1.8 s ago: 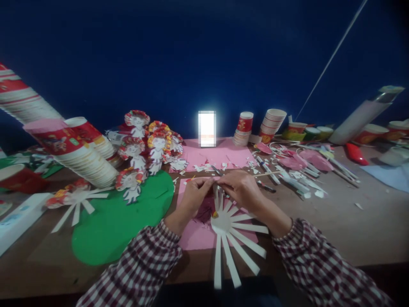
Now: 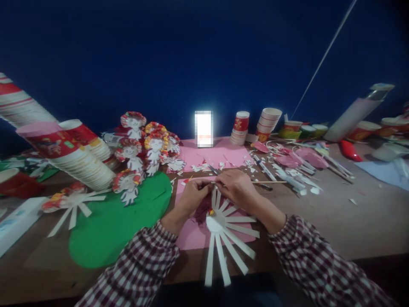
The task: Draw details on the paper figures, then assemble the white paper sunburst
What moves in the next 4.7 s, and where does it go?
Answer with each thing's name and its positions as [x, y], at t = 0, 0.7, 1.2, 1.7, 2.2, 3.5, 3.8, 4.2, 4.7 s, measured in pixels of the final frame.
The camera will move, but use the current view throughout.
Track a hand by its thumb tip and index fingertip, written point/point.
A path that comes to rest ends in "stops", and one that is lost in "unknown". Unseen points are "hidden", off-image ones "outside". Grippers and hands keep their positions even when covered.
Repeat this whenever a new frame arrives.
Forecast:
left hand: [216, 186]/[218, 184] [214, 188]/[212, 190] [215, 181]/[211, 191] [214, 183]/[213, 186] [213, 184]/[214, 183] [215, 182]/[211, 191] [213, 183]/[212, 188] [214, 184]/[214, 186] [214, 185]/[215, 183]

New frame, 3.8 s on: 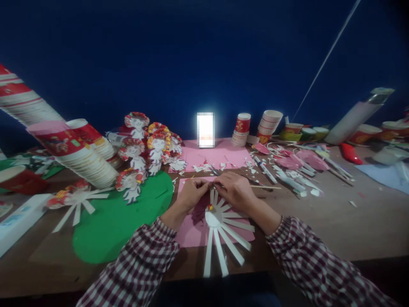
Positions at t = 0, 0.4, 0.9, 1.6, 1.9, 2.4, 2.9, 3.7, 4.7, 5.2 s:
white paper sunburst: [213, 217] [213, 216] [212, 214] [212, 213] [212, 214] [212, 213] [212, 211] [212, 209] [213, 207] [214, 206]
left hand: [214, 183]/[213, 188] [215, 184]/[215, 186] [215, 185]/[216, 183] [215, 188]/[215, 188] [214, 182]/[213, 189] [214, 183]/[214, 186] [215, 184]/[214, 180] [213, 179]/[211, 177] [215, 183]/[210, 175] [216, 187]/[213, 179]

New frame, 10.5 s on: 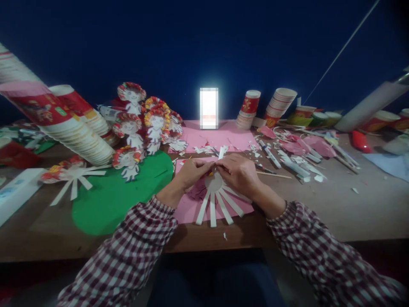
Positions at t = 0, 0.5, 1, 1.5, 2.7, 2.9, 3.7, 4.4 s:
thin wooden skewer: [259, 172] [259, 173] [258, 174] [259, 175] [259, 179] stops

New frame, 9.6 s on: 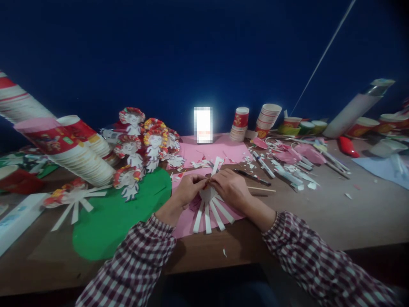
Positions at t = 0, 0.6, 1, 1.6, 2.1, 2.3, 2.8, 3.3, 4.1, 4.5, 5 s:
white paper sunburst: [207, 193] [207, 192] [207, 191] [207, 189] [207, 189] [204, 185] [210, 190] [213, 192] [206, 194] [207, 195] [207, 197]
thin wooden skewer: [251, 188] [250, 186] [251, 186] [250, 181] [250, 180] [257, 172] [268, 176] [263, 175] [254, 174] stops
left hand: [211, 181]/[210, 183] [211, 180]/[210, 182] [210, 181]/[208, 182] [209, 179]/[208, 181] [209, 177]/[207, 179] [206, 174]/[204, 176] [213, 181]/[210, 181] [216, 185]/[214, 183] [212, 178]/[211, 177] [210, 177]/[209, 174] [206, 174]/[207, 173]
right hand: [210, 182]/[213, 184] [210, 182]/[212, 183] [211, 181]/[212, 182] [211, 180]/[213, 181] [212, 179]/[214, 181] [219, 172]/[219, 173] [229, 163]/[229, 159] [230, 164]/[224, 158] [222, 175]/[212, 166] [216, 177]/[208, 168] [217, 173]/[212, 170]

